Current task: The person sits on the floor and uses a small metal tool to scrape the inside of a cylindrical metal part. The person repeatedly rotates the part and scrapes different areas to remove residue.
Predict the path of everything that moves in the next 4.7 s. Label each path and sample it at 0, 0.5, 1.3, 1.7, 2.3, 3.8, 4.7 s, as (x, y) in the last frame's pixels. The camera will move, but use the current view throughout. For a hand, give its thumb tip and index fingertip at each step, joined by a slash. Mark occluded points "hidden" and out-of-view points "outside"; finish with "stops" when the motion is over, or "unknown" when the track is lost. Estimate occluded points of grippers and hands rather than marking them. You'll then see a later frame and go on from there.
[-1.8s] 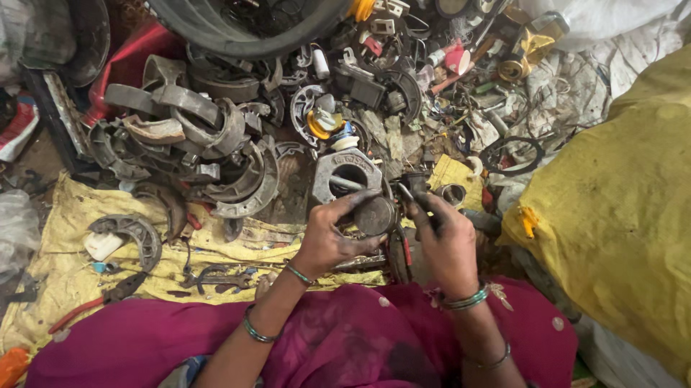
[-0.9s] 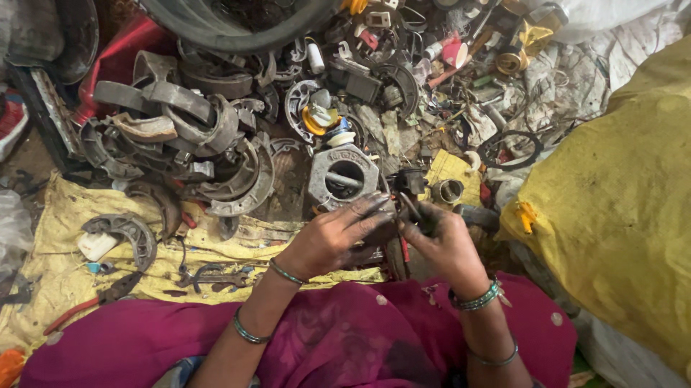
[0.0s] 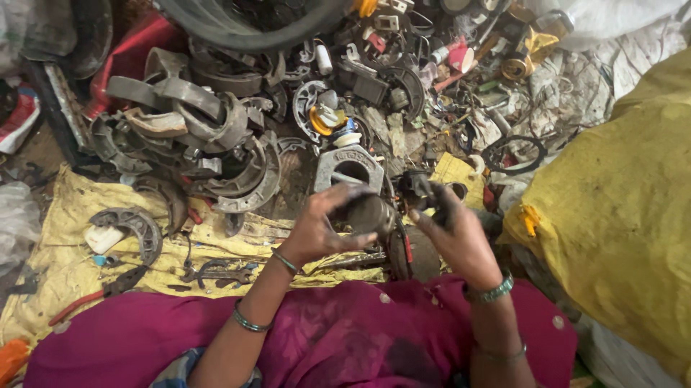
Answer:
cylindrical metal piston: (370, 216) (343, 194) (352, 200) (352, 197) (349, 192) stops
small dark-handled screwdriver: (430, 204) (384, 230) (401, 220) (392, 235) (382, 236) (394, 226) (383, 230)
left hand: (371, 241)/(370, 192) (346, 215)/(342, 175) (360, 225)/(355, 180) (353, 221)/(350, 177) (345, 213)/(346, 176) (349, 210)/(348, 177) (350, 208)/(346, 176)
right hand: (417, 216)/(425, 188) (392, 253)/(383, 221) (406, 240)/(403, 211) (400, 257)/(390, 226) (391, 257)/(381, 227) (401, 251)/(392, 220) (390, 251)/(384, 223)

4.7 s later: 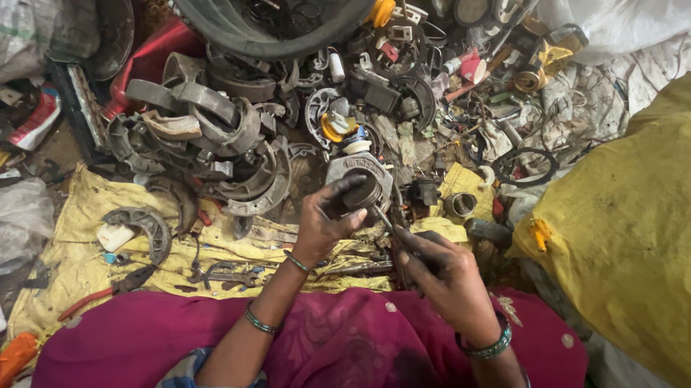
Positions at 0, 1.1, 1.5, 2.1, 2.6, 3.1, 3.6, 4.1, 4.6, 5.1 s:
cylindrical metal piston: (363, 194) (364, 197) (369, 198) (383, 225) (387, 233) (395, 238) (405, 254) (377, 233) (394, 249) (387, 211)
small dark-handled screwdriver: (397, 236) (406, 232) (413, 228) (456, 219) (420, 241) (451, 216) (453, 214) (496, 206) (499, 106) (446, 211)
left hand: (365, 214)/(362, 182) (364, 213)/(363, 183) (372, 217)/(369, 186) (371, 224)/(383, 208) (381, 226)/(390, 219) (387, 248)/(399, 208) (406, 275)/(414, 227) (382, 233)/(385, 223) (393, 245)/(397, 242) (381, 208)/(377, 199)
right hand: (403, 257)/(398, 229) (418, 257)/(409, 230) (415, 248)/(410, 222) (427, 223)/(429, 209) (413, 242)/(417, 217) (422, 211)/(420, 208) (425, 208)/(421, 203) (464, 201)/(463, 194) (463, 102)/(471, 77) (437, 220)/(443, 199)

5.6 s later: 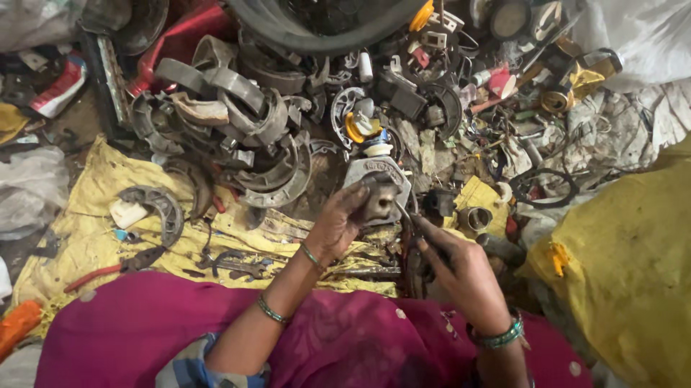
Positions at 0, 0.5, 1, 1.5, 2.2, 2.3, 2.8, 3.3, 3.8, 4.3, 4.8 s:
small dark-handled screwdriver: (418, 230) (403, 235) (417, 228) (415, 230) (403, 233) (402, 232) (416, 230) (416, 229) (408, 231) (409, 227) (407, 218)
left hand: (362, 192)/(375, 185) (354, 193)/(380, 184) (351, 187)/(377, 183) (350, 187)/(377, 187) (370, 203)/(382, 188) (374, 205)/(382, 183) (382, 218)/(382, 192) (382, 221)/(377, 187) (383, 215)/(372, 185) (381, 212)/(370, 183) (385, 207)/(375, 183)
right hand: (418, 243)/(417, 213) (408, 254)/(403, 226) (420, 243)/(418, 216) (418, 247)/(416, 218) (406, 253)/(403, 227) (406, 250)/(405, 225) (419, 242)/(416, 215) (420, 247)/(418, 223) (412, 249)/(410, 226) (415, 245)/(411, 218) (418, 240)/(409, 205)

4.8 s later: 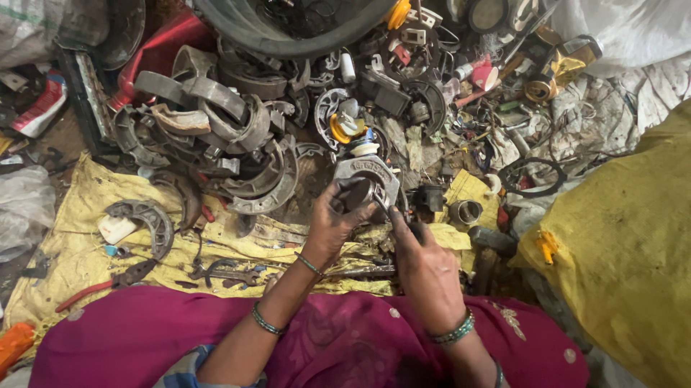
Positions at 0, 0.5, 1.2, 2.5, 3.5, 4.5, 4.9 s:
cylindrical metal piston: (361, 197) (388, 225) (396, 244) (373, 205) (378, 206) (376, 206) (398, 228)
small dark-handled screwdriver: (394, 219) (427, 206) (433, 221) (410, 223) (413, 235) (417, 231) (425, 218)
left hand: (372, 209)/(361, 185) (398, 242)/(388, 208) (388, 235)/(402, 225) (379, 220)/(379, 188) (387, 228)/(379, 188) (392, 228)/(374, 189) (411, 251)/(399, 212)
right hand: (406, 241)/(396, 205) (446, 219)/(430, 181) (414, 239)/(413, 225) (414, 233)/(409, 210) (418, 247)/(413, 222) (421, 241)/(417, 218) (430, 225)/(426, 206)

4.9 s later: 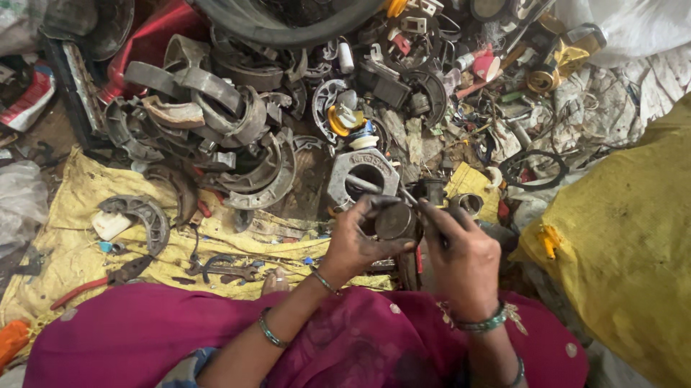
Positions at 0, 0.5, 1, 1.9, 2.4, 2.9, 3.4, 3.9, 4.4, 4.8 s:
cylindrical metal piston: (395, 222) (380, 201) (376, 201) (386, 208) (383, 208) (397, 221) (395, 245) (392, 237) (384, 200) (383, 202)
small dark-handled screwdriver: (423, 212) (417, 228) (413, 225) (424, 233) (419, 227) (451, 209) (443, 229) (425, 224) (424, 227) (419, 229)
left hand: (409, 246)/(397, 206) (392, 225)/(371, 183) (391, 221)/(368, 185) (396, 229)/(380, 190) (395, 226)/(377, 191) (404, 234)/(397, 204) (392, 231)/(399, 229) (392, 226)/(397, 219) (387, 220)/(381, 184) (390, 221)/(381, 183)
right hand: (428, 219)/(424, 200) (424, 239)/(419, 217) (419, 235)/(415, 216) (431, 243)/(426, 221) (426, 237)/(419, 215) (456, 218)/(455, 200) (425, 239)/(429, 225) (425, 234)/(430, 219) (433, 243)/(424, 211) (425, 241)/(416, 212)

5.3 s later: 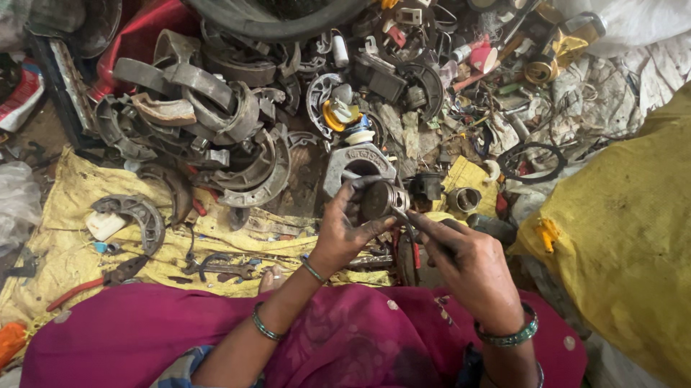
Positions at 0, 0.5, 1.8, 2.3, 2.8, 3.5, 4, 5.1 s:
cylindrical metal piston: (383, 202) (389, 211) (385, 205) (387, 204) (382, 204) (400, 231) (391, 237) (376, 195)
small dark-handled screwdriver: (418, 227) (439, 211) (430, 221) (425, 228) (418, 222) (449, 205) (433, 223) (421, 202)
left hand: (392, 222)/(380, 183) (399, 234)/(387, 191) (396, 224)/(381, 186) (396, 226)/(379, 185) (392, 220)/(379, 186) (392, 228)/(399, 208) (389, 217)/(393, 234) (373, 209)/(378, 187)
right hand: (425, 241)/(414, 212) (444, 222)/(438, 195) (440, 237)/(428, 206) (431, 242)/(420, 214) (428, 237)/(415, 204) (437, 216)/(440, 199) (425, 234)/(431, 219) (426, 211)/(418, 191)

